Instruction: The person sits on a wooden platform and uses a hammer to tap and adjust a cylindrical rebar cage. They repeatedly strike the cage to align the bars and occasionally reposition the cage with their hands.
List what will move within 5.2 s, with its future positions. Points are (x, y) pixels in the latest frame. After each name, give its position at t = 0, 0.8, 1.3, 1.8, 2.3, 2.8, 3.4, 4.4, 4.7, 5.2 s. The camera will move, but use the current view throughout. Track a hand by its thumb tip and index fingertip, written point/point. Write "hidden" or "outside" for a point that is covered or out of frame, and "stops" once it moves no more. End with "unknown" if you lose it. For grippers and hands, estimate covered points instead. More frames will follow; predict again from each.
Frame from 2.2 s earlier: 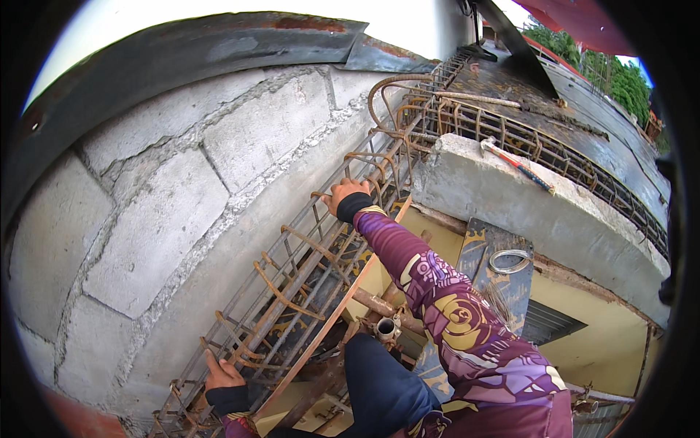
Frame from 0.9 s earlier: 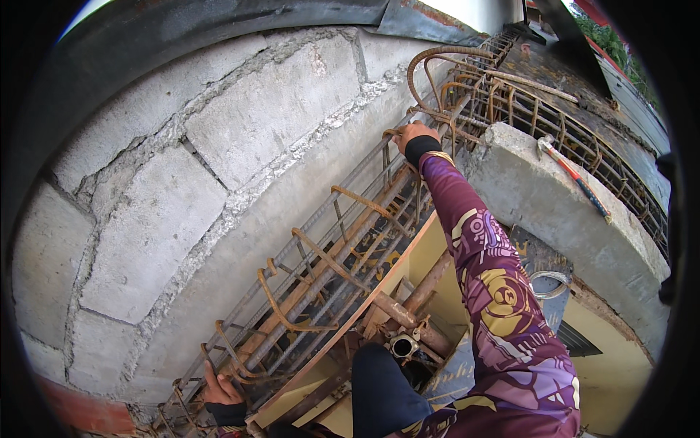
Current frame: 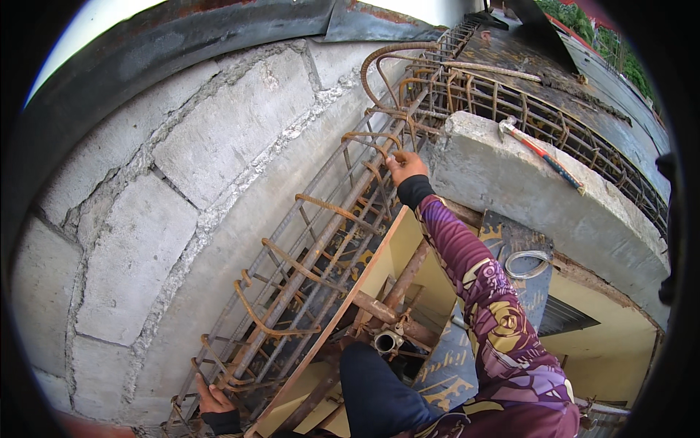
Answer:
rusty rebar stirrup: (388, 138) (373, 135) (372, 139) (376, 147) stops
rusty rebar stirrup: (384, 153) (374, 149) (367, 151) (374, 154) (374, 155) (366, 168) (371, 167) (356, 197) (356, 192) (359, 198)
right hand: (389, 159)/(396, 155) (359, 140)/(359, 139) (355, 145)/(359, 143) (364, 179)/(385, 147) (372, 184)/(383, 152) (361, 198)/(374, 161) (374, 193)/(391, 162) (360, 215)/(379, 197) (374, 214)/(384, 198) (381, 236)/(389, 224)

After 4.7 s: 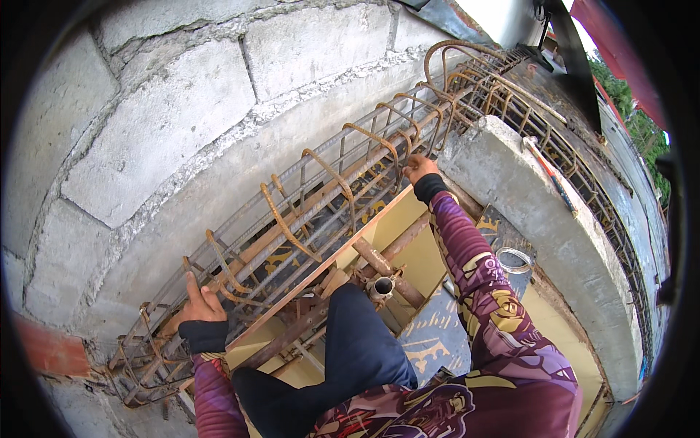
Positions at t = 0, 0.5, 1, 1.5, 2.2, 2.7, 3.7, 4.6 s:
rusty rebar stirrup: (388, 146) (385, 154) (407, 130) (415, 127) stops
rusty rebar stirrup: (346, 188) (346, 188) (346, 188) (346, 188) (391, 150) (390, 150) (391, 149) (382, 153)
left hand: (203, 287)/(188, 272) (198, 292)/(184, 273) (192, 296)/(180, 277) (196, 293)/(183, 275) (193, 294)/(180, 275) (194, 294)/(180, 276) (195, 293)/(181, 275) (354, 184)/(351, 133)
right hand: (399, 169)/(410, 159) (393, 195)/(401, 187) (393, 191)/(398, 186) (390, 197)/(403, 187) (382, 193)/(393, 180) (383, 195)/(391, 183) (363, 214)/(393, 181) (357, 226)/(391, 184)

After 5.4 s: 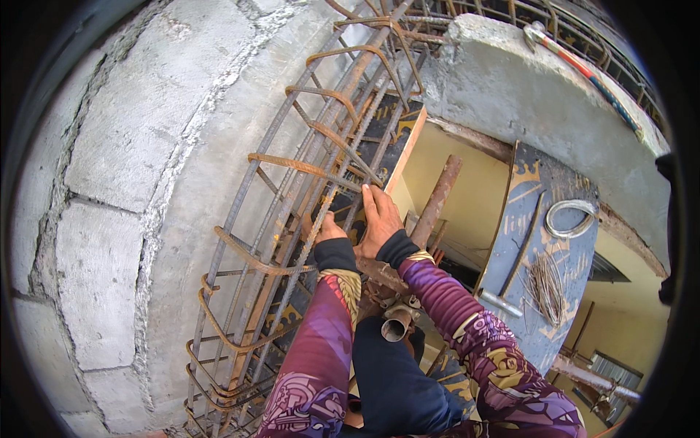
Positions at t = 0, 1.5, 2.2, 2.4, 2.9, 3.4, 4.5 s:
rusty rebar stirrup: (313, 171) (300, 202) (323, 178) (317, 178) (287, 192) (289, 182) (313, 174)
left hand: (340, 223)/(322, 217) (333, 208)/(325, 205) (349, 206)/(342, 215) (343, 204)/(337, 214) (335, 201)/(342, 203) (336, 209)/(334, 212) (348, 390)/(346, 383)
right hand: (350, 245)/(368, 184) (366, 207)/(369, 202) (375, 211)/(375, 188) (365, 229)/(375, 189) (349, 248)/(378, 191) (351, 249)/(372, 188) (353, 246)/(377, 180)

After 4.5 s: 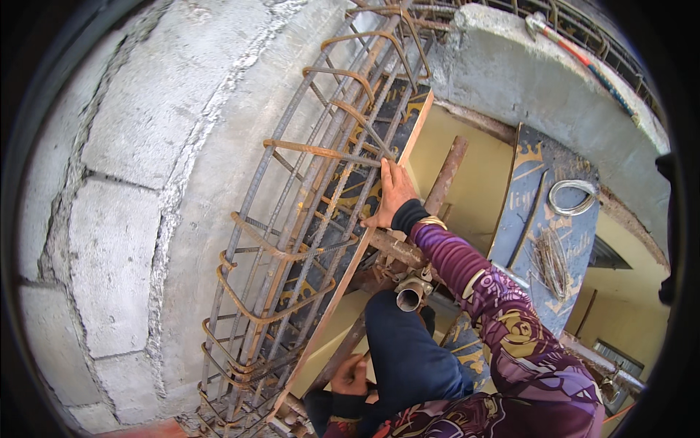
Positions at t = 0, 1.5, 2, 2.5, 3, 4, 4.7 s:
rusty rebar stirrup: (326, 153) (349, 132) (341, 139) (330, 157) (346, 137) (324, 196) (324, 196)
left hand: (362, 364)/(360, 358) (370, 349)/(365, 342) (385, 219)/(347, 204) (384, 287)/(376, 275) (354, 380)/(353, 378) (369, 370)/(370, 368) (370, 368)/(370, 364)
right hand: (365, 221)/(387, 159) (368, 217)/(385, 156) (365, 219)/(379, 167) (358, 233)/(378, 171) (363, 227)/(386, 161) (374, 286)/(391, 273) (376, 286)/(392, 273)

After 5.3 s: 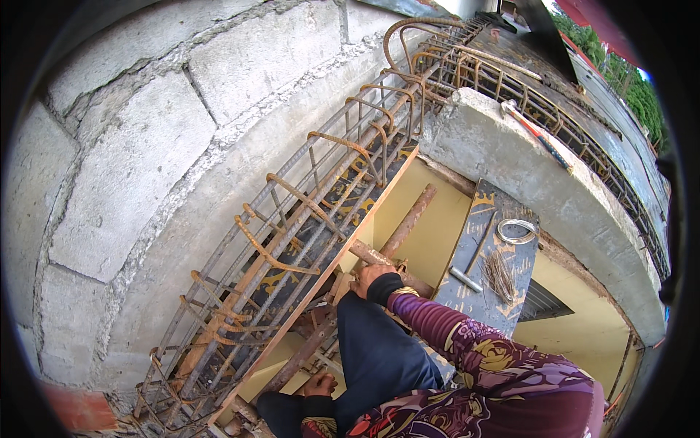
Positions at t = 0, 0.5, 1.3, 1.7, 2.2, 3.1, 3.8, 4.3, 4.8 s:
rusty rebar stirrup: (224, 312) (224, 312) (224, 312) (229, 323) (209, 333) (237, 303) (230, 299) (236, 302) (238, 298)
rusty rebar stirrup: (210, 333) (210, 333) hidden hidden hidden (213, 325) (207, 329) (206, 352) (206, 352)
left hand: (329, 374)/(330, 374) (331, 375)/(332, 377) (248, 376)/(237, 372) (216, 307)/(203, 313) (204, 324)/(200, 336) (206, 330)/(187, 320) (207, 327)/(188, 318) (237, 349)/(217, 344) (294, 306)/(289, 308)
right hand: (353, 284)/(366, 279) (353, 285)/(364, 277) (358, 277)/(370, 265) (355, 276)/(370, 266) (355, 276)/(369, 267) (352, 272)/(357, 261) (219, 305)/(215, 268) (217, 281)/(219, 262) (221, 267)/(224, 258)

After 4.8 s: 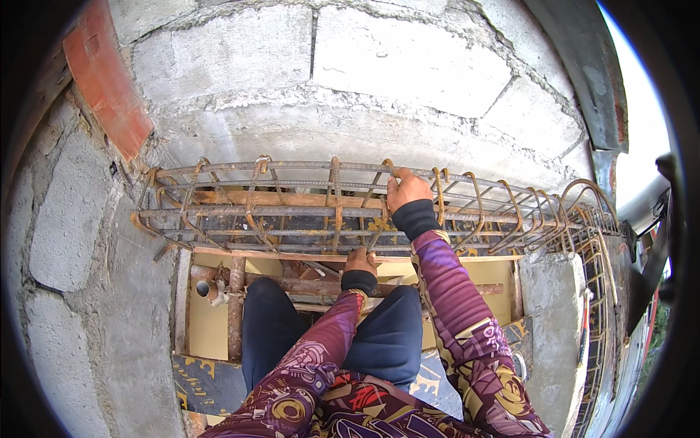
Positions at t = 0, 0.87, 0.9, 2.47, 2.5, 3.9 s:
rusty rebar stirrup: (441, 208) (478, 208) (479, 209) (480, 218) stops
rusty rebar stirrup: (436, 215) (436, 215) (436, 215) (422, 207) stops
left hand: (371, 253)/(364, 250) (352, 287)/(345, 282) (348, 292)/(340, 287) (430, 227)/(428, 163) (431, 227)/(429, 163) (466, 270)/(462, 258)
right hand: (392, 178)/(396, 176) (477, 180)/(479, 185) (475, 181)/(477, 185) (401, 246)/(401, 251) (402, 246)/(402, 251) (449, 248)/(489, 243)

